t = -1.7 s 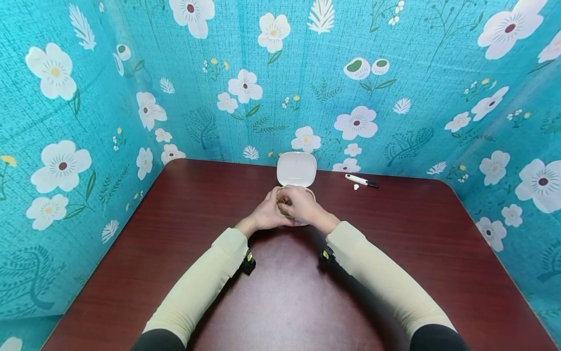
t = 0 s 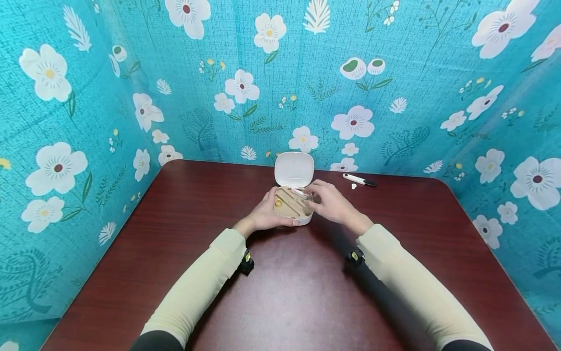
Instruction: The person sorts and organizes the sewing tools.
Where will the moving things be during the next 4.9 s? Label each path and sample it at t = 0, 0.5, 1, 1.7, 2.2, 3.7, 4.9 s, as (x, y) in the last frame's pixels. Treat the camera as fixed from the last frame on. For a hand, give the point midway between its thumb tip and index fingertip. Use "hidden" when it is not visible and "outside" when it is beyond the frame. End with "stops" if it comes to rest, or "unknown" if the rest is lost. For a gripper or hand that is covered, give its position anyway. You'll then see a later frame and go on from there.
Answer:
small white needle threader: (353, 186) (353, 186) (353, 186) (353, 187) (352, 188) (339, 198) (309, 197)
right hand: (310, 197) (328, 194) (345, 186) (358, 187) (355, 187) (345, 198) (313, 195)

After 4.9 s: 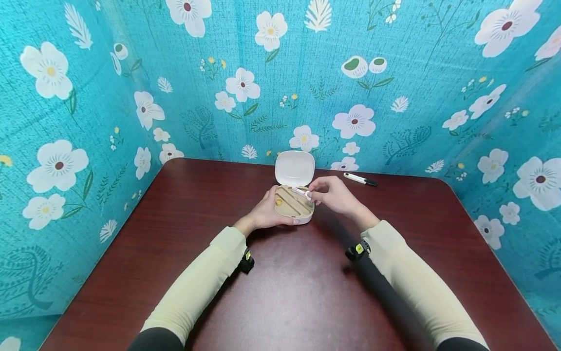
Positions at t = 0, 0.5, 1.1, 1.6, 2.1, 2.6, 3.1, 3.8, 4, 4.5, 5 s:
small white needle threader: (309, 196) (295, 201) (291, 202) (287, 207) stops
right hand: (314, 195) (300, 201) (296, 201) (290, 206) (291, 207) (306, 200) (323, 194) (348, 181) (355, 176) (359, 178) (358, 187)

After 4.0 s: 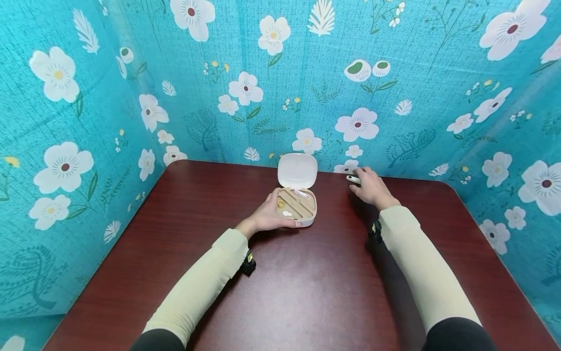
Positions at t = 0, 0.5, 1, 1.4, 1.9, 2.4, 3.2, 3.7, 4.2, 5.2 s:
white thread snips with black cap: (359, 181) (359, 182) (356, 190) (349, 192) (340, 195) (330, 192) (308, 197) (299, 199) (296, 201) (295, 203)
right hand: (358, 178) (362, 181) (361, 190) (355, 192) (346, 192) (334, 191) (314, 196) (304, 200) (304, 205) (302, 207)

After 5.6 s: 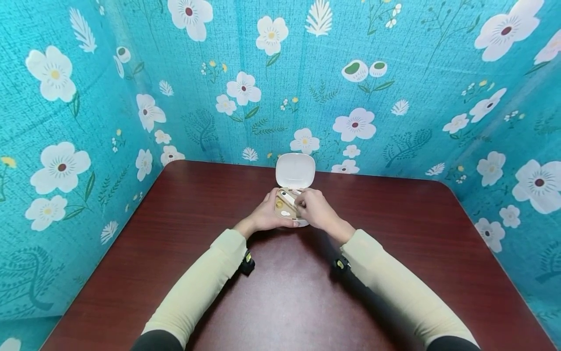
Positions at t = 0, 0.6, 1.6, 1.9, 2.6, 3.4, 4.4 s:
left hand: (295, 207) (280, 178) (288, 167) (288, 169) (291, 178) (291, 194) (291, 203)
right hand: (301, 206) (319, 172) (316, 166) (313, 166) (309, 180) (306, 197) (304, 207)

